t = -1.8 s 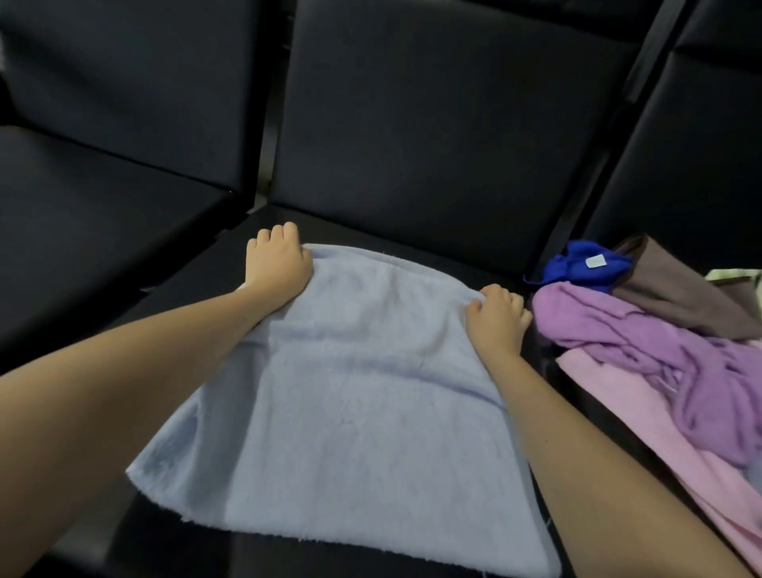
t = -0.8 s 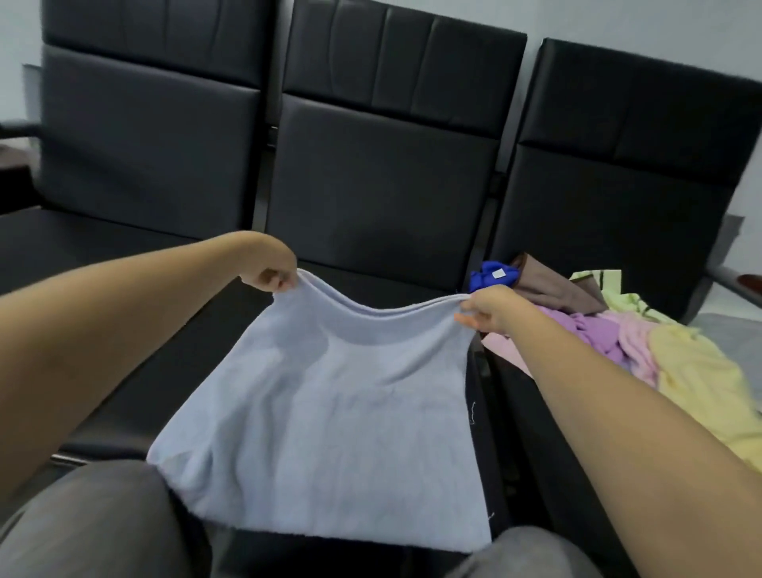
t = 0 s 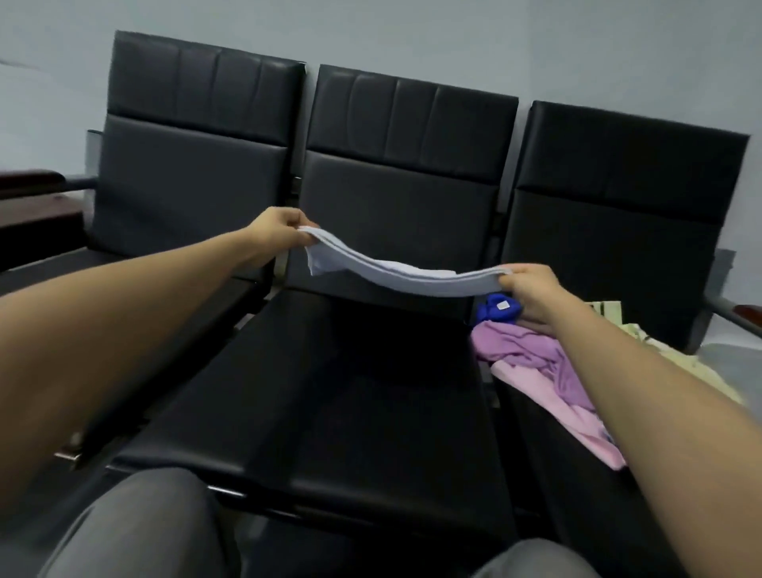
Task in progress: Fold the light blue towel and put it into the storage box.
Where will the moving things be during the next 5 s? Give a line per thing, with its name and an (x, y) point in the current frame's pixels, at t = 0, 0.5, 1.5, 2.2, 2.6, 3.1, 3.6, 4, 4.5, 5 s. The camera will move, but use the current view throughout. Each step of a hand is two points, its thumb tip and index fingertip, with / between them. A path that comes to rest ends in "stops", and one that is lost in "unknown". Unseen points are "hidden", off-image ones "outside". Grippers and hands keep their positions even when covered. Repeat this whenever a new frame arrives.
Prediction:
light blue towel: (399, 277) (374, 423) (384, 389) (360, 378) (357, 384) (366, 381) (372, 388) (371, 391) stops
left hand: (314, 241)/(314, 239) (257, 365)/(264, 367) (392, 381)/(402, 365) (309, 357)/(330, 350) (280, 381)/(314, 359) (320, 409)/(344, 391) (340, 357)/(336, 371) (330, 363)/(329, 367) (329, 374)/(325, 377) (327, 387)/(318, 388)
right hand: (500, 287)/(488, 277) (497, 418)/(489, 426) (443, 359)/(440, 343) (431, 400)/(413, 373) (395, 436)/(389, 385) (410, 399)/(396, 404) (409, 356)/(398, 356) (410, 360)/(403, 362) (417, 364)/(415, 352) (421, 390)/(414, 378)

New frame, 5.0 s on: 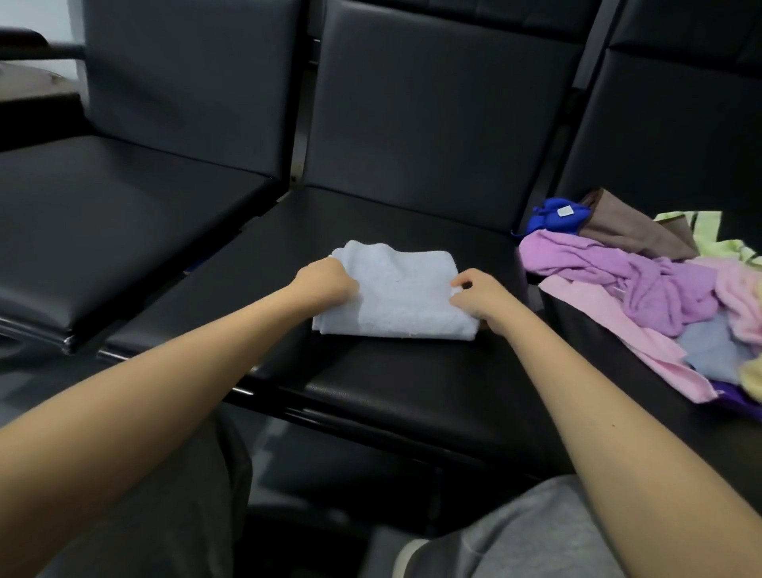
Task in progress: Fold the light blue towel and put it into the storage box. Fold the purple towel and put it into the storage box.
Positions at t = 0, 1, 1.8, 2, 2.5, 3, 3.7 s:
light blue towel: (399, 293) (406, 299) outside outside outside outside hidden
left hand: (347, 284)/(338, 285) (375, 269)/(369, 274) (680, 343)/(659, 312) outside unknown
right hand: (458, 296)/(451, 284) (433, 277)/(441, 279) (751, 369)/(747, 359) outside unknown

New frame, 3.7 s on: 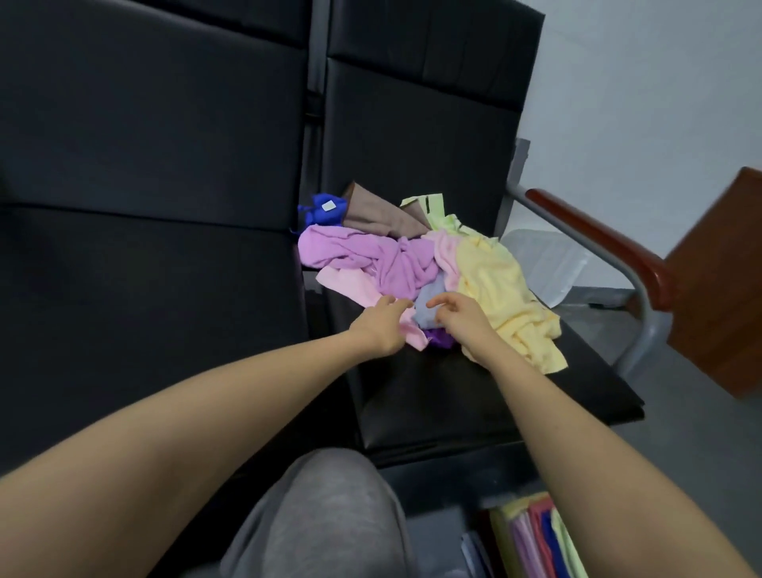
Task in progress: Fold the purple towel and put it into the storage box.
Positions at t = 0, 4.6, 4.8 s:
purple towel: (383, 257) (300, 227) (266, 220)
left hand: (401, 331)/(407, 302) (274, 166)/(276, 182) (230, 120)/(247, 152)
right hand: (446, 314)/(427, 307) (365, 225)/(355, 238) (233, 137)/(258, 114)

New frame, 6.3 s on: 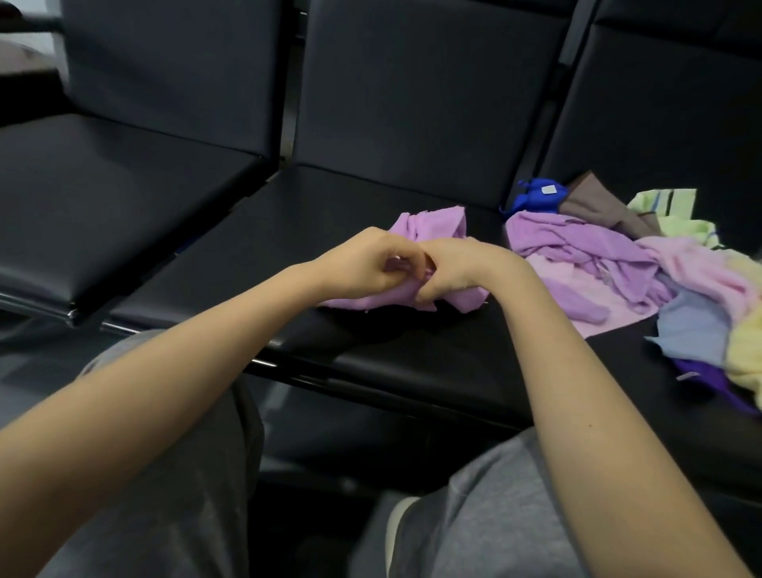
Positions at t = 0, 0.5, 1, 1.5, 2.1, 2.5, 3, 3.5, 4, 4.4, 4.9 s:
purple towel: (429, 262) (414, 255) (418, 248) (422, 241) (403, 299) (457, 189) (447, 183) (422, 201) (447, 186) (458, 195) (455, 203)
left hand: (403, 272)/(422, 273) (334, 208)/(362, 201) (357, 229)/(363, 239) (367, 223)/(378, 227) (322, 291)/(323, 294) (357, 98)/(357, 89) (376, 104)/(386, 102) (389, 107)/(400, 89) (445, 112)/(467, 130) (383, 133)/(409, 125) (399, 104)/(408, 100)
right hand: (421, 297)/(401, 287) (469, 251)/(473, 253) (465, 193)/(471, 196) (487, 205)/(465, 213) (463, 320)/(474, 316) (481, 111)/(482, 112) (487, 108)/(470, 119) (420, 143)/(440, 76) (442, 91)/(445, 84) (503, 120)/(499, 117) (505, 147)/(505, 148)

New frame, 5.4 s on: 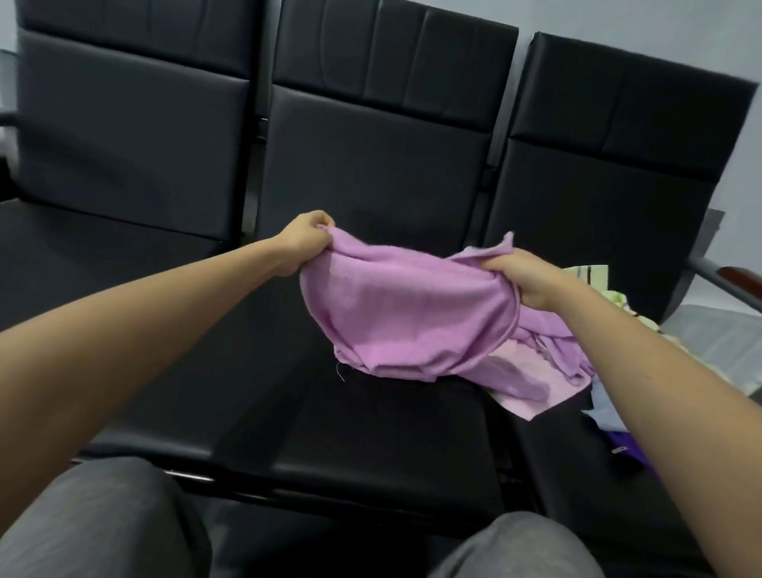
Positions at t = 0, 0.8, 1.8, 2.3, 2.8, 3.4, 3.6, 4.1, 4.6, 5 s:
purple towel: (411, 310) (412, 313) (388, 137) (356, 340) (328, 383) (326, 444) (326, 430) (340, 438) stops
left hand: (323, 239)/(336, 238) (349, 264)/(356, 258) (294, 21)/(305, 13) unknown
right hand: (465, 260)/(455, 261) (430, 283)/(435, 295) (492, 83)/(487, 60) (439, 335)/(429, 344) (399, 299)/(403, 306) (379, 375)/(391, 375) (380, 327)/(382, 321) (372, 321)/(378, 340) (385, 324)/(389, 329) (407, 330)/(397, 318)

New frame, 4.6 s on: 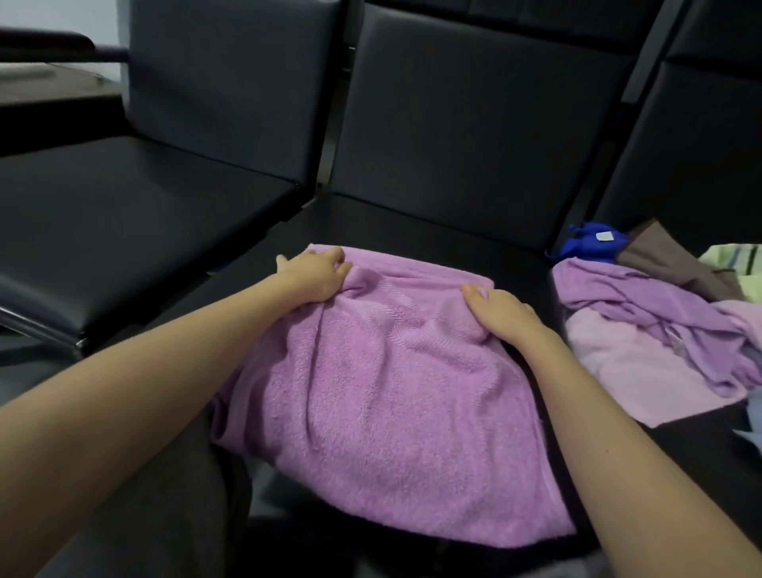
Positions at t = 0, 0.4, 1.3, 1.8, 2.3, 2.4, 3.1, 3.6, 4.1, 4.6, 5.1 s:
purple towel: (399, 393) (397, 398) (397, 387) (402, 388) (403, 386) (402, 383) (404, 369) (453, 223) (481, 118) (430, 273) (409, 302)
left hand: (348, 260)/(341, 264) (359, 307)/(369, 284) (338, 254)/(329, 255) (329, 253)/(324, 247) (333, 250)/(329, 251) (337, 250)/(327, 246) (327, 235)/(332, 235) (357, 69)/(358, 74) outside (272, 151)/(268, 127) (295, 213)/(301, 218)
right hand: (467, 282)/(468, 290) (490, 293)/(479, 279) (531, 269)/(522, 253) (523, 283)/(499, 293) (513, 272)/(509, 280) (516, 276)/(515, 284) (544, 285)/(546, 275) (642, 137)/(631, 126) (712, 49)/(693, 50) (654, 276)/(637, 273) (561, 268)/(549, 264)

